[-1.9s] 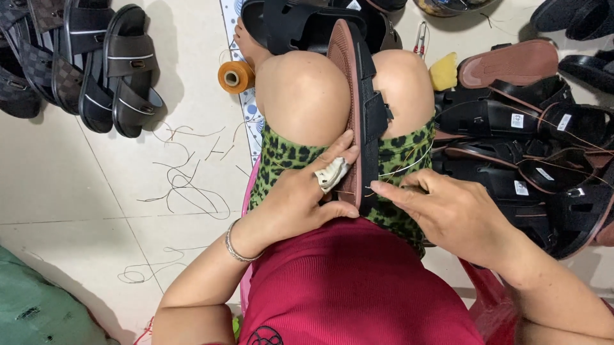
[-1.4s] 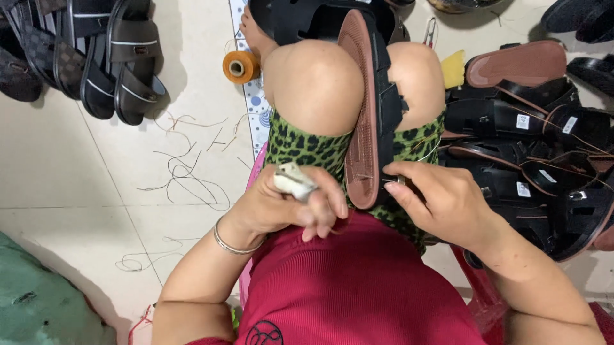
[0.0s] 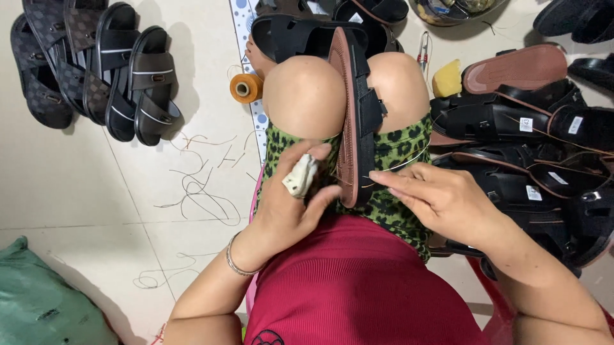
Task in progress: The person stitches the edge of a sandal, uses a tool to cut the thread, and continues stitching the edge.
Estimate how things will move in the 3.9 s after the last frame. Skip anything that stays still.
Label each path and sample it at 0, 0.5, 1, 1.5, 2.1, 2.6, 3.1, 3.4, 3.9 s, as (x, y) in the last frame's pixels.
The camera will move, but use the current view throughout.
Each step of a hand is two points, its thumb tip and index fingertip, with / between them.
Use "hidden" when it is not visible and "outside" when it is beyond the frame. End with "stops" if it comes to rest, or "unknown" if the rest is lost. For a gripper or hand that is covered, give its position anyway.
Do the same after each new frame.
black sandal with brown sole: (355, 117) (355, 111) (355, 120) (355, 120) (355, 120) (355, 120) (355, 120) (355, 120) (346, 179)
stitching awl: (403, 179) (369, 174) (373, 180) (430, 192) hidden hidden hidden hidden (369, 232)
orange stitching thread: (368, 185) (345, 177) (347, 182) (370, 180) (401, 163) (371, 178) (357, 161) (355, 168) (333, 234)
left hand: (337, 189)/(326, 148) (356, 199)/(336, 146) (344, 184)/(347, 167) (279, 190)/(275, 157) (326, 194)/(322, 182) (323, 147)/(341, 136) (201, 67)/(224, 81) (189, 106)/(190, 103) (301, 186)/(301, 166)
right hand: (398, 191)/(375, 177) (369, 180)/(373, 175) (379, 186)/(374, 172) (404, 204)/(401, 211) (565, 92)/(554, 83) (446, 177)/(442, 151) (409, 135)/(414, 169) (425, 133)/(434, 104) (351, 227)/(362, 178)

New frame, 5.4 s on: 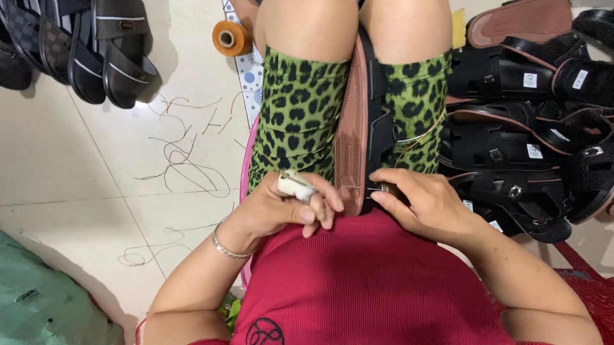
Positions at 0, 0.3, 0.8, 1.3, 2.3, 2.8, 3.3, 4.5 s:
stitching awl: (386, 189) (395, 194) (441, 215) (416, 198) hidden hidden hidden (410, 181)
orange stitching thread: (345, 188) (376, 201) (383, 203) (381, 203) (317, 182) (376, 194) (378, 185) (370, 187)
left hand: (327, 214)/(339, 202) (351, 193)/(354, 173) (338, 189)/(340, 172) (350, 195)/(351, 185) (387, 195)/(374, 205) (304, 231)/(314, 220) (299, 211)/(300, 222) (352, 201)/(352, 121)
right hand: (377, 194)/(372, 177) (422, 201)/(406, 186) (412, 219)/(407, 225) (392, 205)/(380, 201) (394, 166)/(379, 169) (421, 148)/(410, 154) (584, 122)/(584, 109) (403, 199)/(380, 180)

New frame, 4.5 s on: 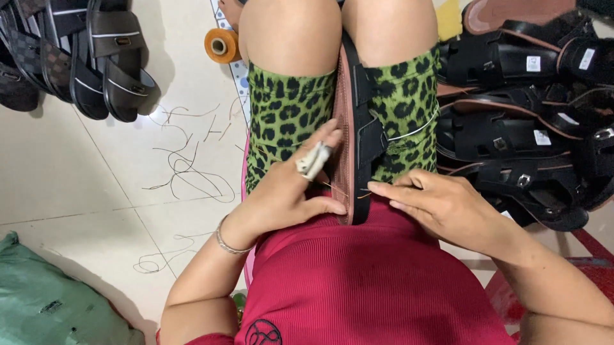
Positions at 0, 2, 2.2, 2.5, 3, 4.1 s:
stitching awl: (403, 187) hidden hidden hidden (518, 134) (385, 188)
orange stitching thread: (363, 195) (397, 196) (371, 200) (379, 201) (363, 197) (356, 194)
left hand: (344, 211)/(338, 132) (310, 207)/(291, 213) (312, 209)/(323, 214) (265, 47)/(286, 33) (164, 74)/(167, 79) (356, 194)/(360, 174)

